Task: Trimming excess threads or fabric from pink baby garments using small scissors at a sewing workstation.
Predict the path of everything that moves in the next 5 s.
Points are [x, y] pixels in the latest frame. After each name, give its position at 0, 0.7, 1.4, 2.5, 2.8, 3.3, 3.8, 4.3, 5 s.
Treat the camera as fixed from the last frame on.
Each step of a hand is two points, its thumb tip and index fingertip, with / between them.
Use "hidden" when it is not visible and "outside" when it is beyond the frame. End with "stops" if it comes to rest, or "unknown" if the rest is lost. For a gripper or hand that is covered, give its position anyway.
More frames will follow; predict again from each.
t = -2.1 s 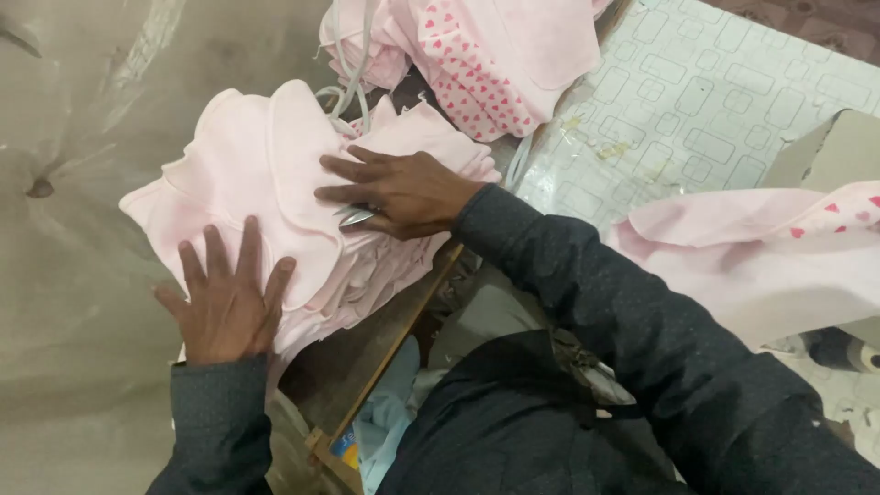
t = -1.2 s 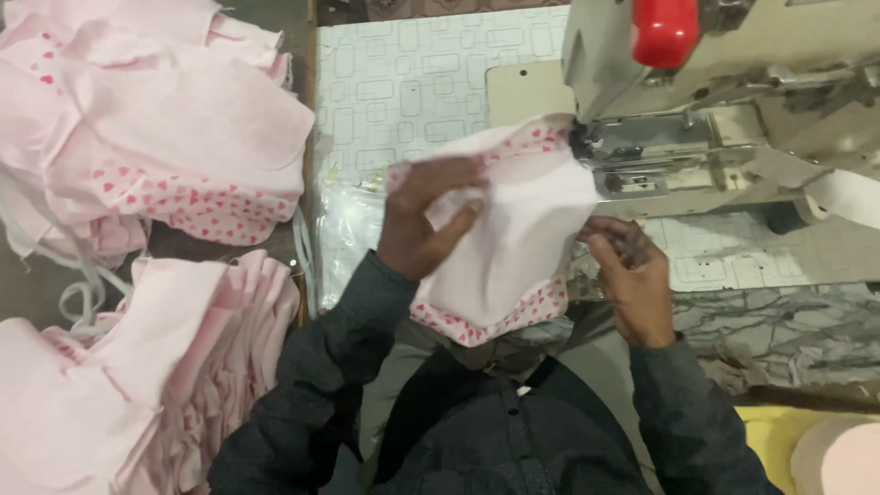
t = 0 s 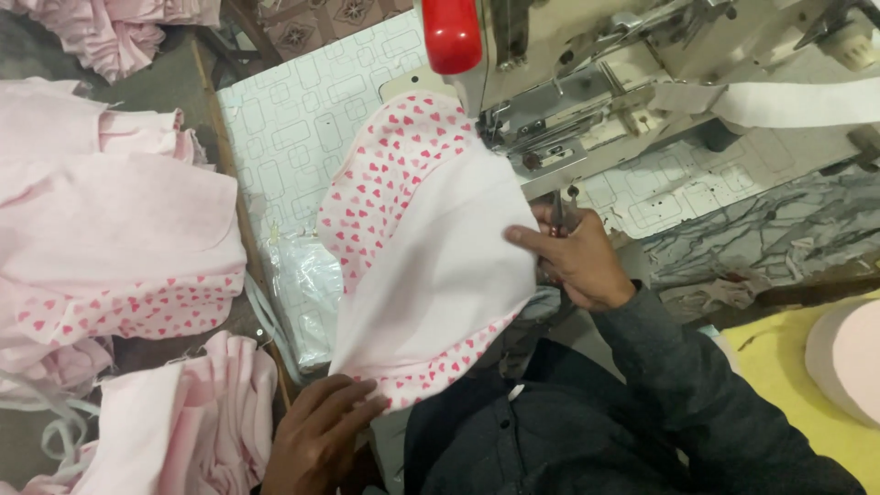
small red-handled thread snips: [558, 220] [572, 233] [580, 220] [582, 198] [573, 191] [562, 181] [539, 210] [519, 235] [597, 197]
pink baby garment with heart-print panels: [426, 254] [434, 233] [415, 218] [439, 211] [427, 197] [430, 209] [425, 240] [432, 210] [487, 237]
left hand: [357, 423]/[382, 399] [343, 361]/[379, 342] [368, 304]/[382, 299] [521, 266]/[533, 259] [518, 212]/[516, 206] [453, 299]/[445, 295] [540, 363]/[513, 370] [508, 287]/[497, 265] [491, 212]/[470, 174]
right hand: [511, 234]/[510, 219] [523, 247]/[526, 242] [531, 226]/[530, 218] [523, 197]/[554, 203] [511, 185]/[550, 196] [522, 167]/[546, 171] [485, 274]/[473, 254] [471, 249]/[472, 248] [551, 221]/[549, 218]

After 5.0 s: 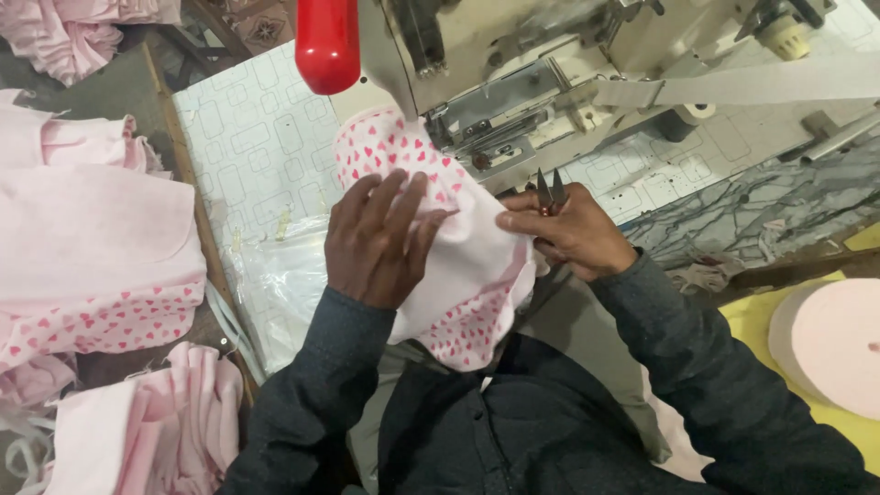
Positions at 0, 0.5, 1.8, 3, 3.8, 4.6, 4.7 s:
small red-handled thread snips: [550, 197] [515, 213] [522, 208] [505, 208] [471, 325] [591, 252] [571, 246]
pink baby garment with heart-print panels: [440, 241] [411, 235] [370, 159] [362, 178] [295, 132] stops
pink baby garment with heart-print panels: [93, 250] [93, 250] [93, 250] [93, 250] [77, 252] [430, 351] [444, 331]
left hand: [444, 215]/[421, 177] [380, 112]/[378, 93] [364, 172]/[318, 113] [374, 233]/[340, 168] [81, 283]/[85, 245] [406, 340]/[394, 335] [381, 295]/[383, 308]
right hand: [505, 222]/[504, 219] [467, 211]/[475, 209] [470, 198]/[489, 193] [452, 193]/[453, 197] [442, 343]/[442, 350] [527, 268]/[529, 266] [514, 265]/[516, 260]

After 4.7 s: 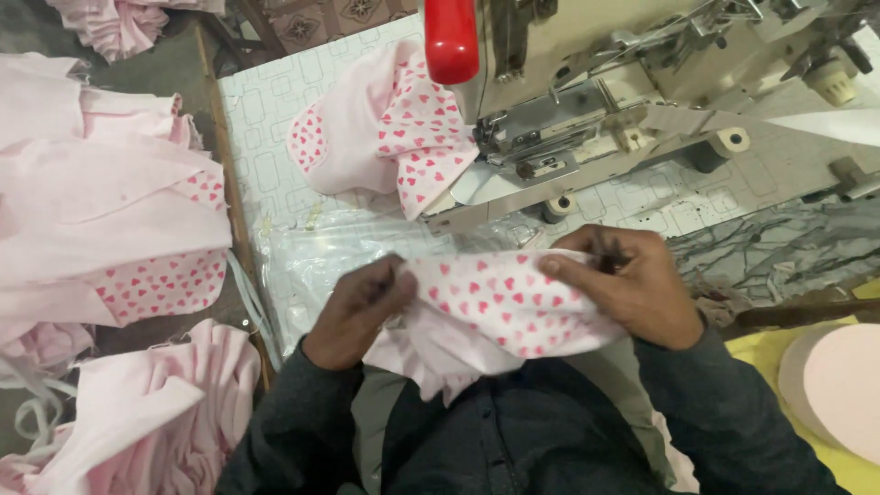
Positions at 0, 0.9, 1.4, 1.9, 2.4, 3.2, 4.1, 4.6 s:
small red-handled thread snips: [605, 253] [585, 224] [556, 211] [475, 265] [525, 257] [553, 221] [553, 219] [527, 231]
pink baby garment with heart-print panels: [488, 316] [449, 217] [450, 213] [440, 188] [436, 197] [439, 203] [428, 221] [421, 197]
left hand: [418, 283]/[416, 296] [496, 187]/[483, 163] [462, 137]/[457, 123] [484, 216]/[509, 166] [487, 247]/[506, 163] [444, 266]/[460, 247] [371, 326]/[407, 284] [324, 263]/[376, 263]
right hand: [548, 266]/[549, 262] [538, 220]/[539, 219] [512, 207]/[514, 204] [431, 253]/[444, 260] [497, 237]/[494, 239] [506, 224]/[511, 220] [507, 229]/[515, 226] [492, 227]/[497, 236]

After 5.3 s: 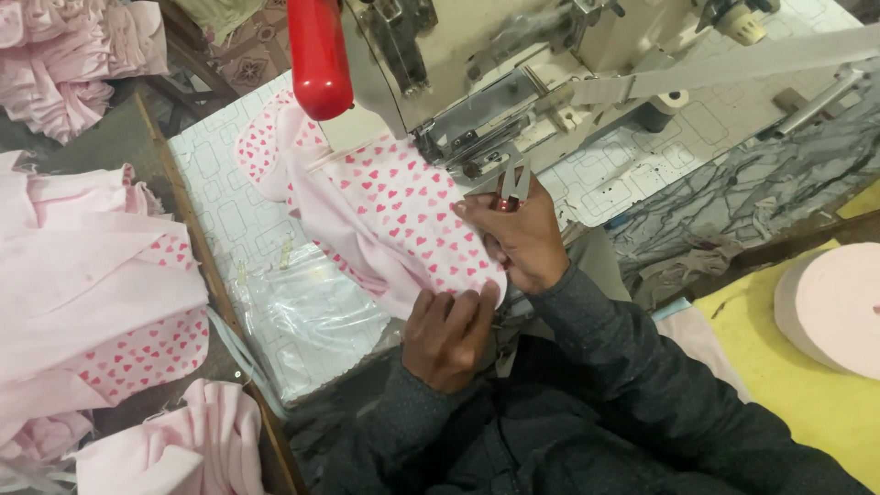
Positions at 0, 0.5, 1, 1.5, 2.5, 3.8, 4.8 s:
small red-handled thread snips: [510, 194] [490, 183] [397, 323] [378, 338] [345, 365] [375, 382] [378, 387]
pink baby garment with heart-print panels: [271, 144] [271, 144] [276, 128] [250, 321] [215, 346] [230, 339] [227, 342]
pink baby garment with heart-print panels: [396, 220] [370, 205] [370, 205] [389, 215] [396, 219] stops
left hand: [486, 301]/[492, 289] [435, 228]/[453, 218] [305, 151]/[317, 136] [291, 376]/[288, 379] [305, 367]/[300, 357] [326, 392]/[319, 389] [333, 391]/[323, 390]
right hand: [456, 208]/[492, 193] [443, 190]/[489, 184] [396, 328]/[377, 312] [357, 273]/[342, 240] [335, 372]/[325, 353] [355, 366]/[359, 372] [345, 364]/[348, 369]

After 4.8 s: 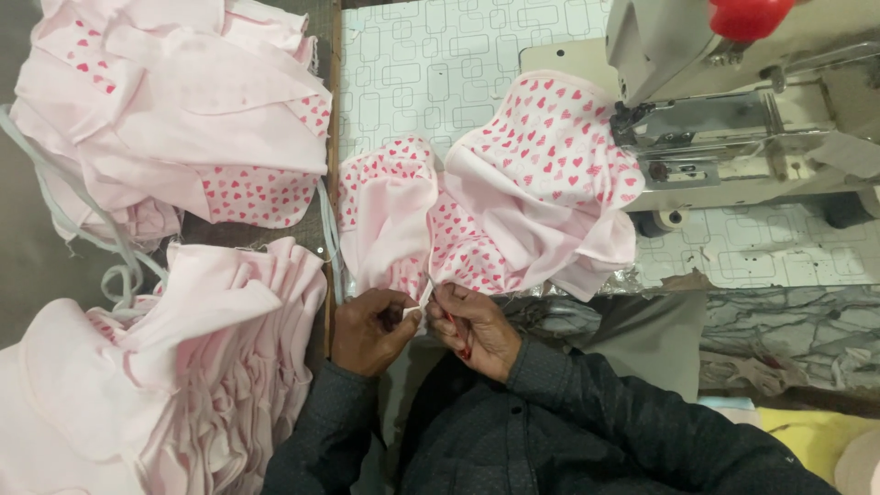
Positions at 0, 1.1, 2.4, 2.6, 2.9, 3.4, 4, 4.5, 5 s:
small red-handled thread snips: [457, 327] [578, 335] [543, 290] [543, 292] [538, 290] [403, 180] [340, 197] [353, 211] [341, 110]
pink baby garment with heart-print panels: [389, 220] [439, 234] [436, 217] [437, 220] [442, 214] [340, 265] [345, 245] [386, 295] [325, 414]
left hand: [419, 309]/[410, 304] [520, 348]/[525, 315] [499, 283]/[496, 272] [501, 284]/[499, 275] [479, 308]/[477, 299] [323, 272]/[271, 252] [337, 229]/[269, 240] [333, 243]/[315, 209] [220, 487]/[218, 335]
right hand: [438, 292]/[436, 298] [525, 353]/[525, 343] [512, 299]/[518, 275] [511, 298]/[517, 276] [507, 302]/[516, 271] [398, 203]/[379, 165] [350, 209]/[333, 189] [379, 251]/[372, 249] [371, 152]/[309, 178]

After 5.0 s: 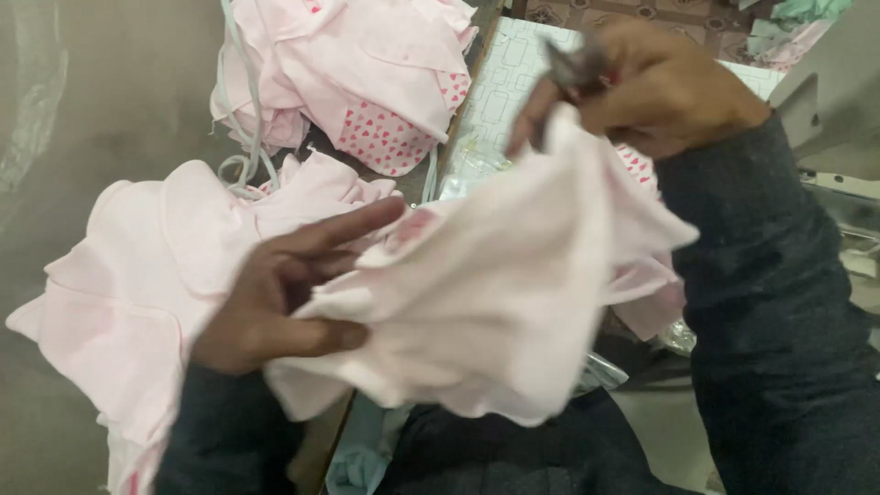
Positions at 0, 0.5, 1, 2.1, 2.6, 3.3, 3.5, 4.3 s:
small red-handled thread snips: [575, 71] [234, 144] hidden [718, 324] [676, 299] [802, 314] [781, 295] [763, 302]
pink baby garment with heart-print panels: [481, 296] [55, 185] [493, 182] stops
pink baby garment with heart-print panels: [643, 261] [643, 261] [643, 261] [621, 244] [660, 249] [719, 270] [692, 250] [683, 243]
left hand: [356, 330]/[384, 217] [15, 410]/[128, 313] [369, 307]/[419, 294] [565, 402]/[592, 378] [700, 232]/[743, 226] [708, 231]/[723, 206] [707, 178]/[729, 166] [643, 275]/[635, 261]
right hand: [580, 113]/[515, 118] [242, 125]/[197, 138] [488, 343]/[474, 337] [685, 304]/[673, 290] [638, 284]/[633, 289] [749, 294]/[746, 293] [737, 268]/[737, 268] [720, 303]/[748, 291]

